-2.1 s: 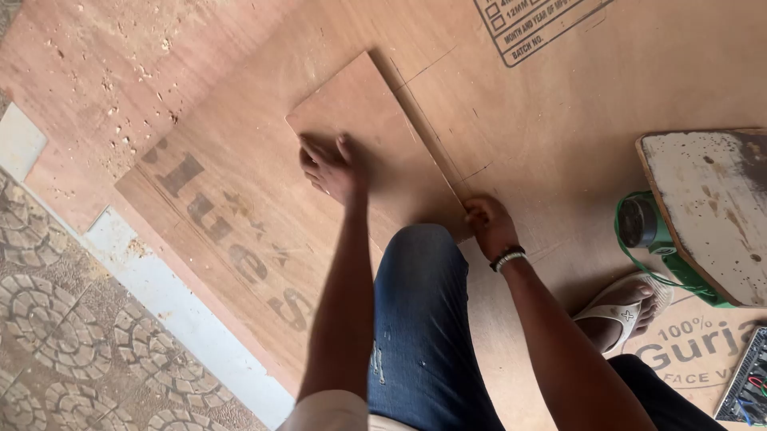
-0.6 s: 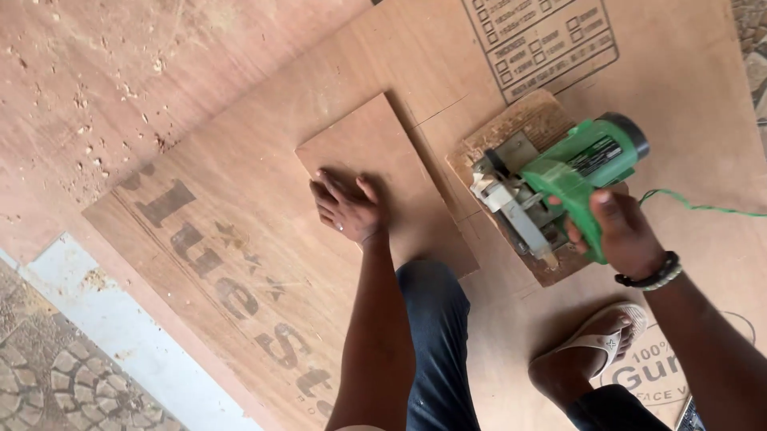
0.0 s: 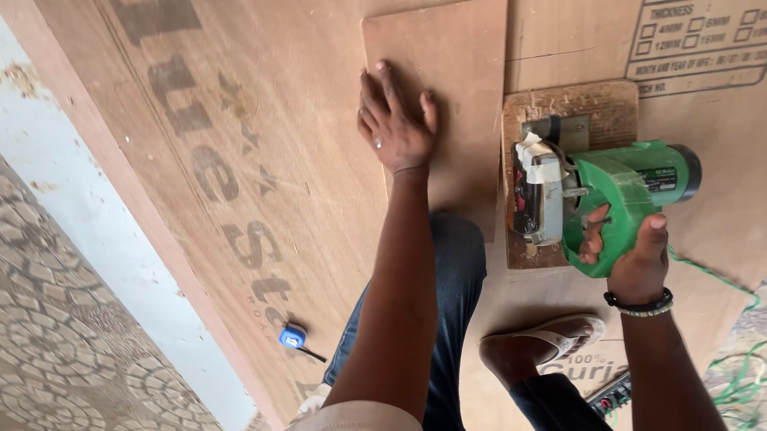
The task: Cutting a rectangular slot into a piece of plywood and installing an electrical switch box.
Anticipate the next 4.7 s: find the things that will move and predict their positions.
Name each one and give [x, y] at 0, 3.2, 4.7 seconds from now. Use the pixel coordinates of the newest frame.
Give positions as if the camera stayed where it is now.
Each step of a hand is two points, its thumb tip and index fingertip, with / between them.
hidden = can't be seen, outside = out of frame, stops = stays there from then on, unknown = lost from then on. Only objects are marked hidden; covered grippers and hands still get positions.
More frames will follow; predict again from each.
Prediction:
left hand: [423, 93]/[377, 65] [591, 341]/[583, 327] outside
right hand: [665, 220]/[595, 223] outside outside

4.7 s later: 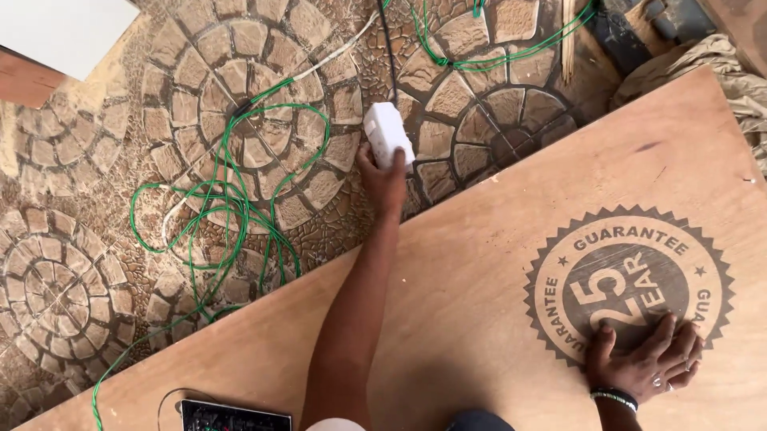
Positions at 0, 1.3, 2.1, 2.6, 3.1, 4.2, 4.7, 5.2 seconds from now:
left hand: [398, 148]/[367, 142] [421, 105]/[412, 100] [417, 131]/[411, 136] [388, 134]/[388, 129] [364, 131]/[363, 128] [369, 131]/[366, 135] [371, 116]/[370, 121] [366, 119]/[369, 129]
right hand: [607, 325]/[674, 317] [608, 325]/[674, 318] [611, 323]/[677, 317] [510, 274]/[565, 249] [514, 269]/[565, 243] stops

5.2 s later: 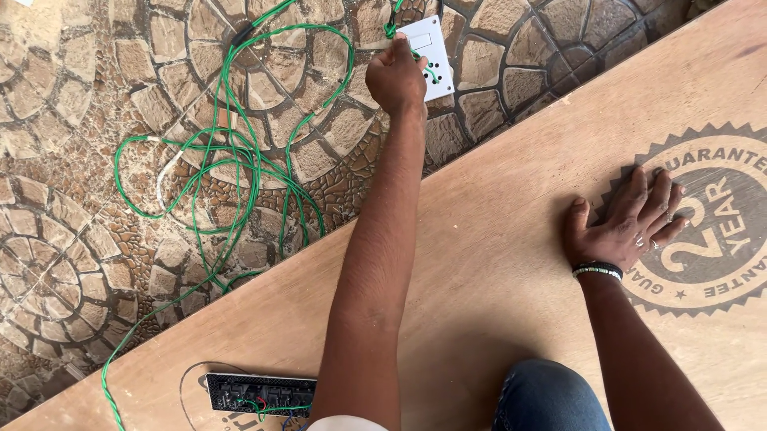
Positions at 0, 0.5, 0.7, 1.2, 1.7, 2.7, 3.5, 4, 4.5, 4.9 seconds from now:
green power cord: [234, 156] [235, 154] [235, 151] [234, 151] [234, 149] [234, 151] [115, 346] stops
left hand: [398, 36]/[399, 51] [416, 35]/[410, 43] [427, 35]/[418, 43] [433, 38]/[417, 37] [438, 66]/[422, 69] [441, 60]/[422, 67] [427, 385]/[412, 354] [426, 377]/[413, 337] outside outside
right hand: [583, 196]/[640, 167] [581, 195]/[637, 165] [581, 195]/[636, 165] [581, 196]/[636, 165] [580, 192]/[636, 165] [583, 196]/[640, 166] [558, 192]/[598, 159] unknown

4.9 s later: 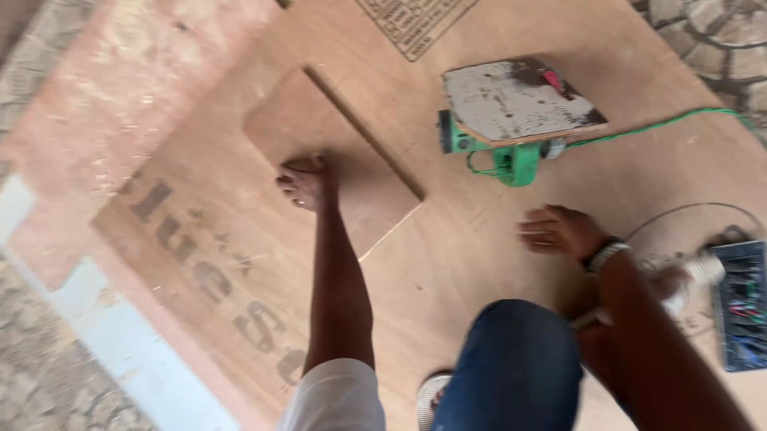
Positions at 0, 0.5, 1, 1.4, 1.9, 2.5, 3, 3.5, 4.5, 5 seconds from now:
green circular saw with wooden base: [513, 120] [508, 108] [505, 99] [483, 43] [357, 25] [339, 62] [364, 98] [361, 98] [362, 99] [371, 106]
right hand: [546, 204]/[525, 217] [524, 154]/[493, 173] [523, 157]/[496, 164] [573, 96]/[559, 92] [449, 43]/[441, 88] [422, 68]/[423, 115] [438, 76]/[440, 124] [440, 83]/[440, 128] [442, 85]/[446, 131] [454, 94]/[450, 133]

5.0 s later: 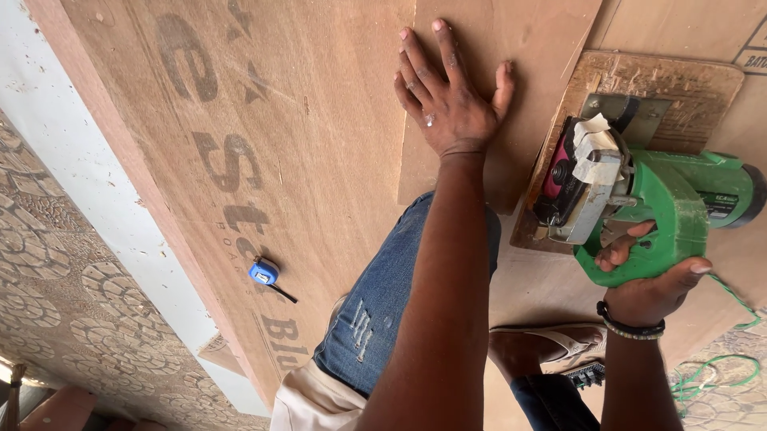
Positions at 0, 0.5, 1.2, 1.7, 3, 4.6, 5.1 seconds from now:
green circular saw with wooden base: [638, 177] [632, 175] [704, 173] outside hidden hidden [744, 343]
left hand: [505, 65]/[438, 23] [507, 60]/[440, 20] [505, 64]/[446, 17] [504, 68]/[451, 18] [506, 66]/[446, 18] [515, 57]/[449, 9] [514, 55]/[448, 4]
right hand: [712, 279]/[635, 247] [721, 276]/[640, 247] [688, 270]/[618, 230] [704, 234]/[636, 191] outside/[738, 43] unknown

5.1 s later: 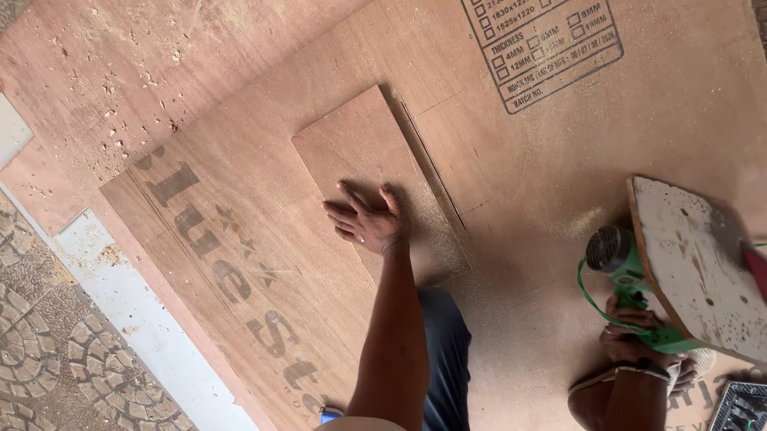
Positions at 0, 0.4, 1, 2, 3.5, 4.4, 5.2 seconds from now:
small rectangular plywood board: [381, 189] [381, 189] [387, 188] [336, 270] [329, 261] stops
green circular saw with wooden base: [683, 269] [692, 267] [686, 247] stops
blue tape measure: [331, 415] [331, 415] [331, 415] [331, 415] [469, 283] [398, 225] [402, 233]
left hand: [383, 185]/[335, 185] [388, 183]/[339, 182] [391, 187]/[338, 186] [361, 337]/[323, 331] [487, 331]/[477, 293] [402, 226]/[399, 224] [407, 232]/[404, 227]
right hand: [660, 302]/[623, 296] [661, 302]/[617, 296] [481, 278]/[497, 256] [460, 345]/[456, 320] [485, 299]/[487, 281] [548, 149]/[544, 143] [568, 149]/[558, 144]

